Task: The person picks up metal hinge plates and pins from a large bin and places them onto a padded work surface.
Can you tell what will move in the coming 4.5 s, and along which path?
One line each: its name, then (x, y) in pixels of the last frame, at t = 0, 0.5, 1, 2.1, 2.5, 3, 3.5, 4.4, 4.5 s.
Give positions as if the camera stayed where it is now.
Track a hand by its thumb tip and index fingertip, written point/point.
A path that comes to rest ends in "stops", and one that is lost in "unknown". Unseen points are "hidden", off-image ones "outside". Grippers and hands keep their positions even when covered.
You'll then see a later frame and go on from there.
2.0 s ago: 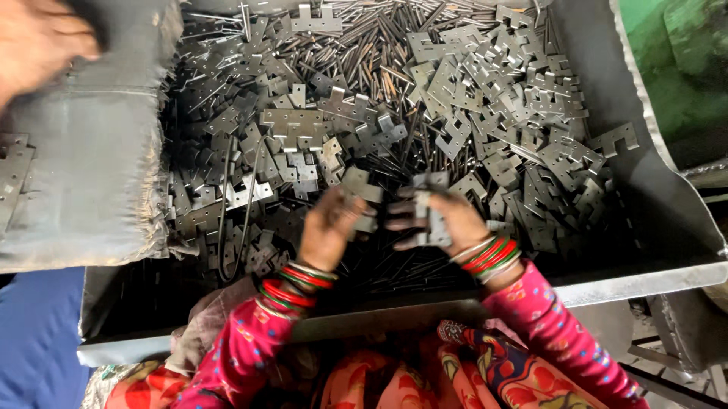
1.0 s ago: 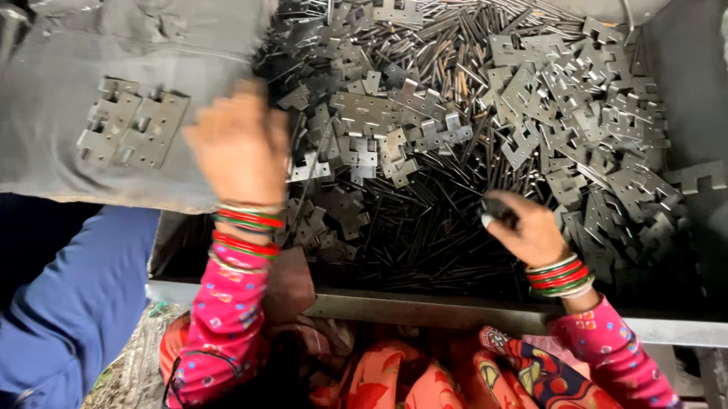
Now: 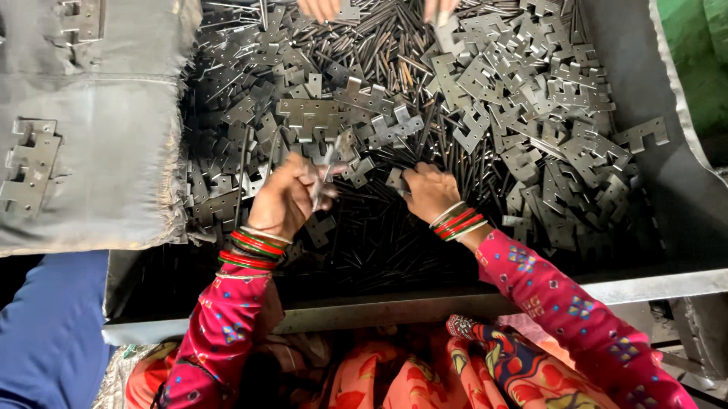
notched steel hinge plate: (398, 182) (459, 204) (370, 168) (144, 169) (55, 170) (55, 170) hidden hidden hidden
notched steel hinge plate: (326, 170) (342, 191) (367, 168) (135, 165) (43, 164) (43, 164) hidden hidden hidden
notched steel hinge plate: hidden hidden hidden (539, 176) (436, 179) (530, 167) (404, 212) (135, 153) (135, 153)
notched steel hinge plate: hidden hidden hidden hidden (346, 189) (300, 169) (381, 202) (119, 149) (119, 149)
notched steel hinge plate: hidden hidden hidden hidden hidden hidden hidden (575, 227) (607, 209)
left hand: (300, 160)/(307, 173) (330, 180)/(338, 171) (356, 197)/(353, 164) (329, 221)/(328, 217) (317, 171)/(338, 183) (295, 159)/(298, 151) (370, 219)/(372, 191) (344, 169)/(336, 151) (341, 176)/(339, 149)
right hand: (406, 196)/(409, 180) (455, 177)/(432, 174) (453, 151)/(474, 130) (566, 173)/(552, 169) (444, 186)/(450, 179) (540, 150)/(524, 149) (396, 240)/(392, 208) (601, 206)/(592, 202) (650, 185)/(624, 197)

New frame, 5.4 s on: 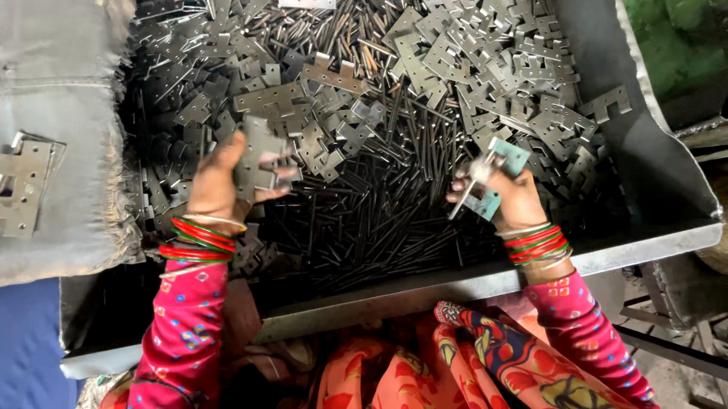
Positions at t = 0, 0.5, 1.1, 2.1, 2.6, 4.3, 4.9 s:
notched steel hinge plate: (493, 180) (410, 209) (106, 89) (18, 176) (18, 176) hidden hidden
notched steel hinge plate: (262, 159) (398, 208) (105, 90) outside outside hidden hidden
notched steel hinge plate: hidden hidden (533, 171) (571, 177) (406, 221) hidden hidden
notched steel hinge plate: hidden hidden hidden (283, 141) (319, 152) hidden hidden
left hand: (234, 129)/(268, 129) (390, 229)/(386, 192) (119, 142)/(74, 85) (297, 165)/(296, 159) (300, 175)/(303, 165) unknown
right hand: (473, 177)/(470, 173) (404, 225)/(401, 193) (529, 215)/(539, 193) (570, 183)/(552, 178) (428, 224)/(415, 211) (490, 210)/(501, 187) (492, 214)/(495, 185)

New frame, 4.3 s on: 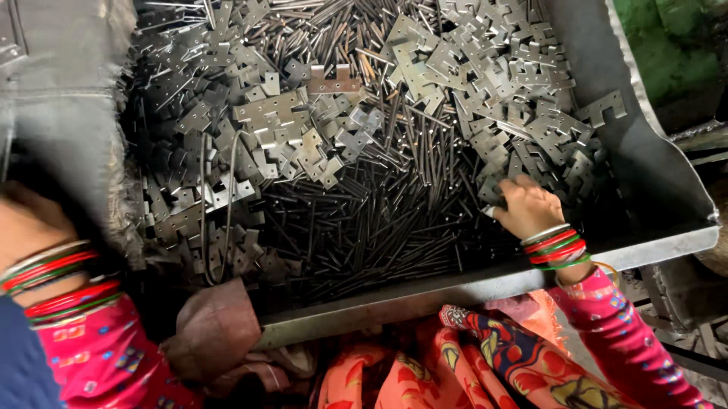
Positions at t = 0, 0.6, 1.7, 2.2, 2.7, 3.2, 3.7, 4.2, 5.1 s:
notched steel hinge plate: (494, 187) (497, 188) (469, 202) (138, 84) hidden hidden hidden hidden hidden
notched steel hinge plate: hidden hidden (366, 179) (138, 79) hidden hidden hidden hidden hidden
notched steel hinge plate: hidden hidden hidden hidden (541, 175) (630, 169) (452, 127) (486, 179) (220, 180)
notched steel hinge plate: hidden hidden hidden hidden hidden hidden (350, 193) (358, 165) hidden
right hand: (492, 211)/(504, 188) (496, 217)/(498, 186) (465, 182)/(444, 177) (498, 194)/(509, 174) (528, 176)/(527, 154) (613, 173)/(589, 158) (445, 140)/(464, 136) (481, 152)/(454, 154) (485, 210)/(491, 195)

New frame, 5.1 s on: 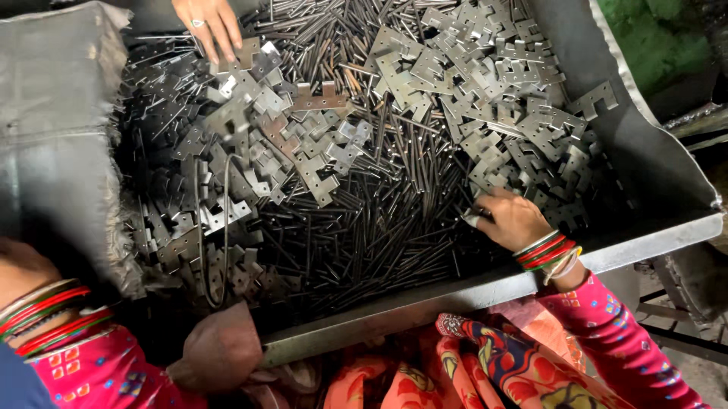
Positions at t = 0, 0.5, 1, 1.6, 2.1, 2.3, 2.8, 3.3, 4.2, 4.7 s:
notched steel hinge plate: (211, 209) (23, 221) hidden hidden hidden hidden hidden hidden hidden hidden
notched steel hinge plate: (478, 211) (530, 181) (402, 238) (481, 199) (328, 185) (17, 135) (7, 221) hidden hidden hidden
notched steel hinge plate: hidden hidden (322, 186) (312, 173) (328, 183) (17, 135) (2, 221) hidden hidden hidden
notched steel hinge plate: hidden hidden hidden hidden hidden (484, 172) (473, 175) (453, 201) (457, 208) (137, 128)
notched steel hinge plate: hidden hidden hidden hidden hidden hidden hidden (273, 176) (336, 200) (135, 126)
left hand: (20, 219)/(20, 229) (322, 194)/(337, 167) (322, 189)/(314, 179) (307, 203)/(305, 164) (305, 214)/(313, 186) (104, 192)/(89, 161) (253, 169)/(225, 158) (292, 194)/(278, 181) (330, 199)/(335, 191) (142, 185)/(135, 169)
right hand: (476, 221)/(481, 206) (600, 169)/(526, 170) (417, 240)/(412, 230) (475, 176)/(456, 176) (432, 218)/(437, 192) (476, 186)/(492, 169) (468, 187)/(474, 169) (447, 216)/(445, 206) (443, 199)/(424, 190) (486, 217)/(499, 193)

